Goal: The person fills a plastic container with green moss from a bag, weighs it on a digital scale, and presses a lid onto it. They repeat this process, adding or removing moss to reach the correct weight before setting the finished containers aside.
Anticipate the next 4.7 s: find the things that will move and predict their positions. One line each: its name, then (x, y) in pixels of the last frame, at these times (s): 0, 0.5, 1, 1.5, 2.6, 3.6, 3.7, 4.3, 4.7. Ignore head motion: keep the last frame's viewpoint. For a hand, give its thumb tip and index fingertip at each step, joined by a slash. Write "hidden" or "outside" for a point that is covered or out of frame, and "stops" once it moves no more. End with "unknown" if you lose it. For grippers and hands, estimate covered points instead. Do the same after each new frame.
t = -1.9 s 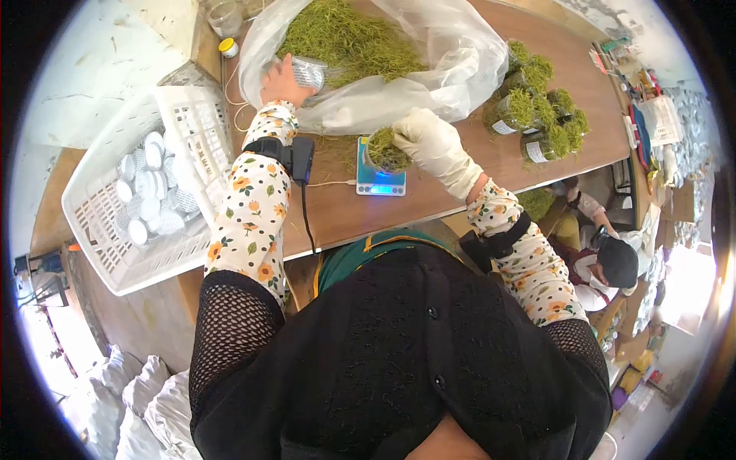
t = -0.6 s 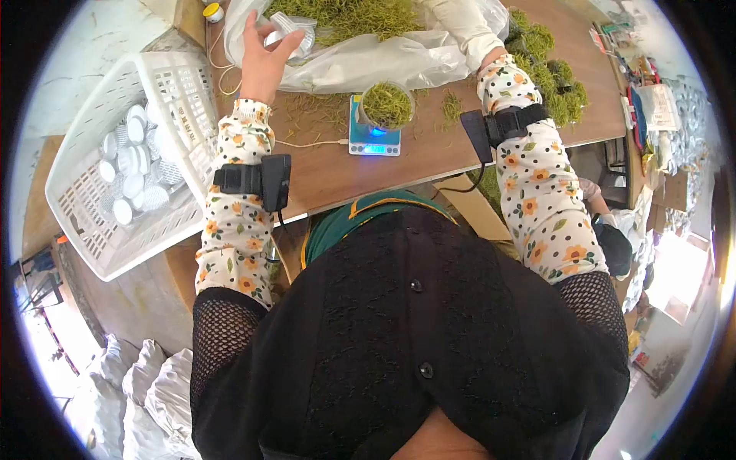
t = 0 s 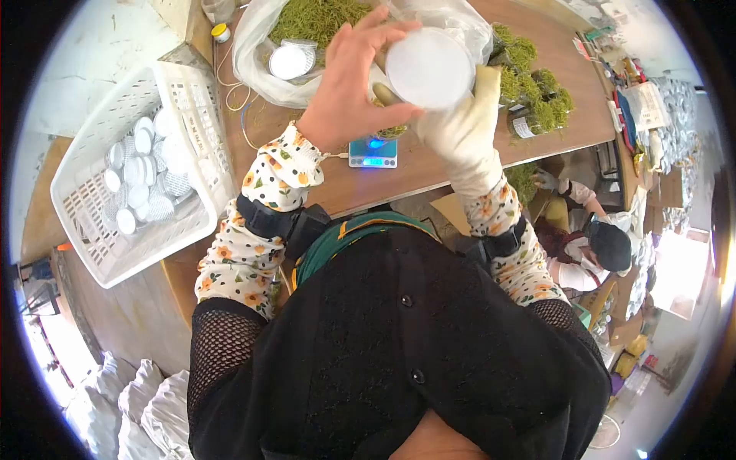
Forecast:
clear plastic jar of moss: (386, 124) (386, 124) (370, 134) (389, 114) (266, 170) hidden hidden hidden hidden
round white lid: (429, 69) (420, 92) (373, 122) (413, 74) (283, 127) hidden hidden hidden hidden
left hand: (416, 106)/(407, 29) (371, 151)/(341, 98) (387, 148)/(359, 103) (344, 104)/(374, 102) (245, 152)/(279, 127) (240, 286)/(221, 255) (254, 250)/(240, 215) (288, 72)/(271, 41) (308, 63)/(285, 31)
right hand: (495, 61)/(424, 37) (416, 86)/(413, 72) (369, 141)/(362, 107) (411, 88)/(405, 54) (277, 142)/(260, 126) (502, 90)/(499, 83) (520, 103)/(520, 98) (494, 93)/(501, 78) (497, 93)/(501, 88)

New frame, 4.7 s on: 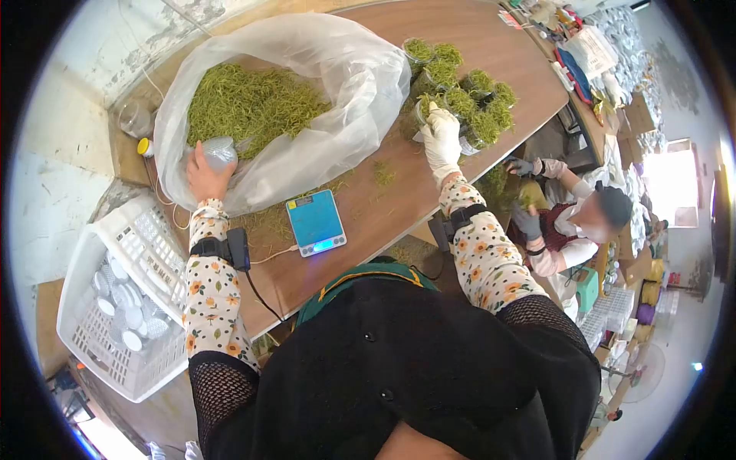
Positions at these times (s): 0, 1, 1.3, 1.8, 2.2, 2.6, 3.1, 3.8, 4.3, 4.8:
clear plastic jar of moss: (427, 117) (328, 156) (307, 188) (302, 206) (308, 195) (302, 213) (308, 213) stops
left hand: (230, 164)/(197, 140) (314, 184)/(303, 182) (292, 212)/(280, 206) (280, 239)/(266, 244) (228, 314)/(224, 312) (261, 361)/(250, 356) (267, 342)/(255, 329) (210, 216)/(194, 200) (221, 190)/(195, 167) (229, 176)/(194, 156)
right hand: (425, 127)/(428, 121) (336, 191)/(327, 177) (311, 215)/(306, 207) (300, 224)/(301, 220) (324, 216)/(322, 206) (312, 239)/(306, 236) (328, 236)/(316, 226) (285, 111)/(281, 95) (287, 128)/(275, 106) (295, 88)/(294, 81)

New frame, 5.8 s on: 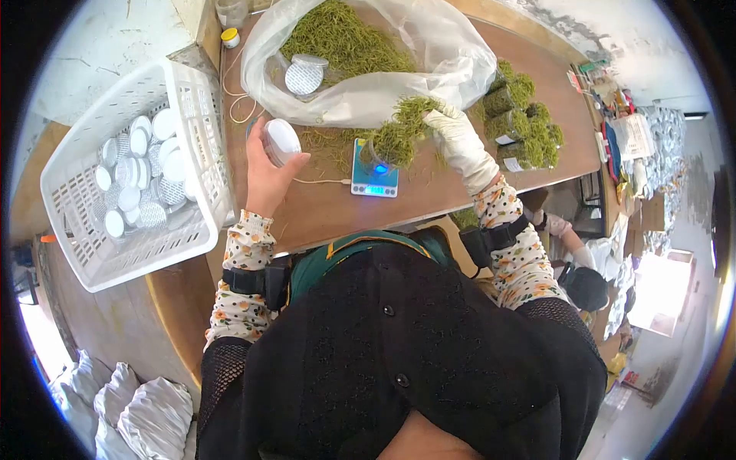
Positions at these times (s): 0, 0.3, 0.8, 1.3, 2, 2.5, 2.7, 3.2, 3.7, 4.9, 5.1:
round white lid: (282, 141) (280, 167) (280, 183) (275, 178) (275, 162) (351, 115) (315, 116) (310, 133) (317, 136) (438, 135) (424, 127)
clump of green moss: (413, 113) (390, 136) hidden hidden hidden hidden hidden hidden hidden hidden hidden
small tuft of green moss: hidden hidden hidden hidden hidden hidden hidden (404, 143) (434, 84) hidden hidden
left hand: (303, 157)/(261, 121) (302, 184)/(262, 145) (300, 201)/(261, 161) (295, 197)/(255, 155) (298, 181)/(254, 135) (369, 150)/(335, 72) (343, 145)/(296, 80) (336, 157)/(290, 102) (341, 158)/(297, 106) (380, 179)/(353, 129) (394, 173)/(374, 117)
right hand: (424, 111)/(414, 97) (405, 140)/(399, 125) (384, 146)/(386, 143) (400, 136)/(395, 119) (419, 113)/(416, 101) (405, 110)/(397, 98) (405, 141)/(403, 122) (411, 145)/(405, 131) (441, 82)/(434, 77) (447, 115)/(423, 116) (429, 110)/(411, 108)

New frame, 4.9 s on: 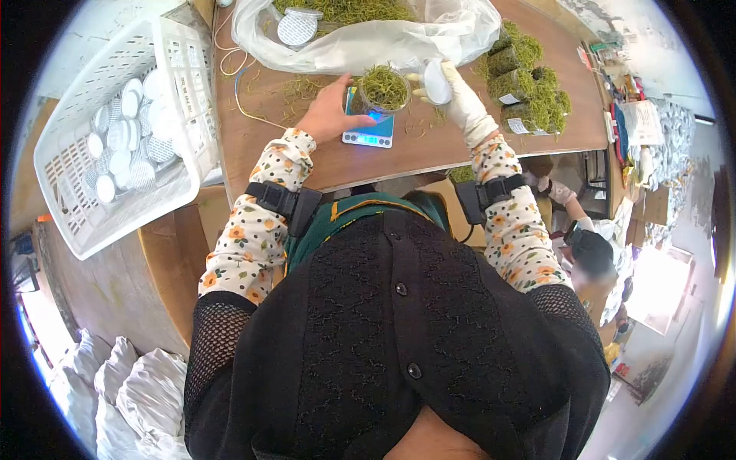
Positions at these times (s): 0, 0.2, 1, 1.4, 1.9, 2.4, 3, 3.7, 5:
clear plastic jar of moss: (378, 93) (381, 90) (392, 90) (396, 91) (380, 92) (380, 92) (380, 92) (380, 92) (375, 81)
round white lid: (437, 83) (422, 73) (415, 74) (433, 75) (464, 95) (474, 100) (463, 95) (458, 103) (396, 64)
pinch of moss strands: hidden hidden hidden hidden (320, 94) (345, 85) (333, 57) (327, 2) hidden
left hand: (372, 124)/(345, 75) (387, 118)/(367, 61) (398, 95)/(399, 86) (394, 100)/(398, 93) (302, 112)/(291, 88) (338, 99)/(346, 77) (324, 64)/(325, 57) (327, 14)/outside (372, 100)/(355, 63)
right hand: (446, 61)/(421, 63) (426, 54)/(408, 54) (418, 52)/(405, 51) (439, 58)/(427, 52) (478, 79)/(460, 73) (490, 86)/(469, 81) (478, 80)/(460, 77) (467, 87)/(452, 80) (385, 84)/(384, 47)

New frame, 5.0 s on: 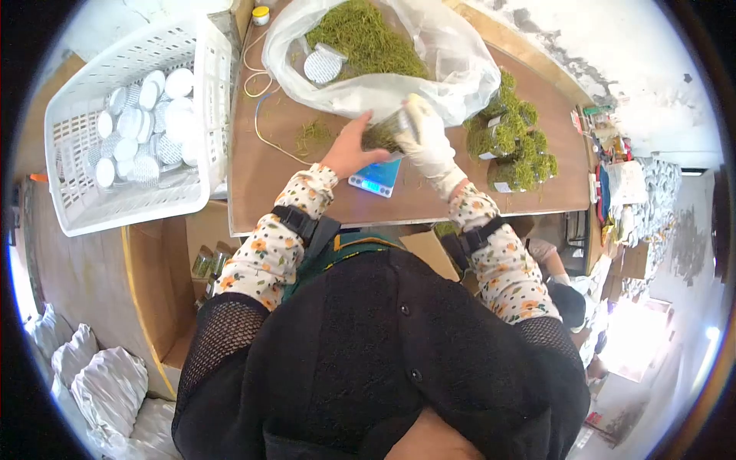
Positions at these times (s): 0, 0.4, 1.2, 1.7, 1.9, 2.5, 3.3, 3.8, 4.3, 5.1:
clear plastic jar of moss: (388, 133) (382, 159) (190, 208) (147, 275) (147, 285) (194, 280) hidden hidden hidden hidden
round white lid: (411, 122) (417, 152) (204, 182) (141, 263) (142, 275) hidden hidden hidden hidden hidden
left hand: (382, 150)/(373, 113) (357, 123)/(396, 141) (176, 241)/(153, 198) (145, 307)/(114, 295) (145, 319)/(115, 308) (265, 304)/(269, 299) (309, 268)/(306, 261) (310, 262)/(311, 261) (308, 255)/(311, 246) (298, 229)/(301, 240)
right hand: (397, 138)/(403, 105) (406, 186)/(403, 129) (188, 182)/(169, 153) (130, 253)/(118, 242) (126, 264)/(120, 258) (223, 185)/(216, 169) (359, 173)/(351, 151) (403, 192)/(400, 164) (372, 198)/(373, 166) (366, 199)/(365, 173)

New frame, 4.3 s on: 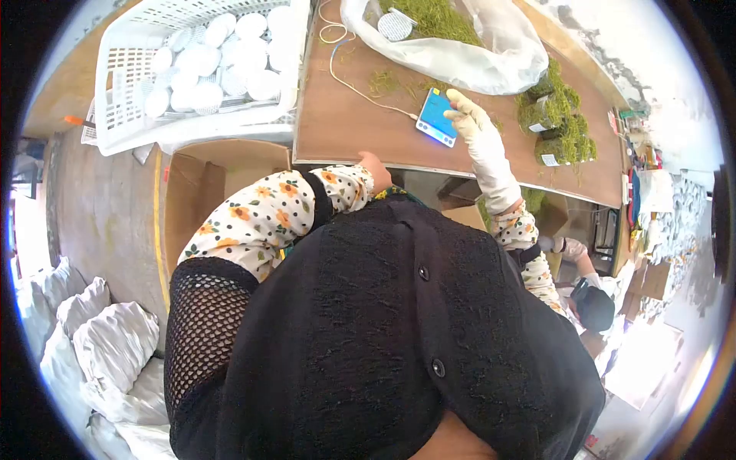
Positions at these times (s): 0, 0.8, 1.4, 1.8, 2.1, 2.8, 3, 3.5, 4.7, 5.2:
white latex glove: hidden hidden hidden hidden hidden hidden hidden hidden (466, 99) (487, 125)
left hand: (371, 189)/(374, 183) (383, 140)/(383, 151) (392, 201)/(390, 202) (411, 198)/(412, 204) (415, 219)/(416, 221) (434, 226)/(432, 225) (437, 221)/(437, 219) (461, 216)/(464, 214) (453, 81)/(472, 88) (475, 100)/(473, 95)
right hand: (456, 118)/(454, 97) (451, 118)/(448, 100) (454, 108)/(451, 88) (499, 139)/(494, 122) (521, 172)/(518, 159) (516, 178)/(511, 163) (491, 183)/(485, 165) (453, 204)/(453, 196) (479, 114)/(476, 103) (506, 98)/(496, 104)

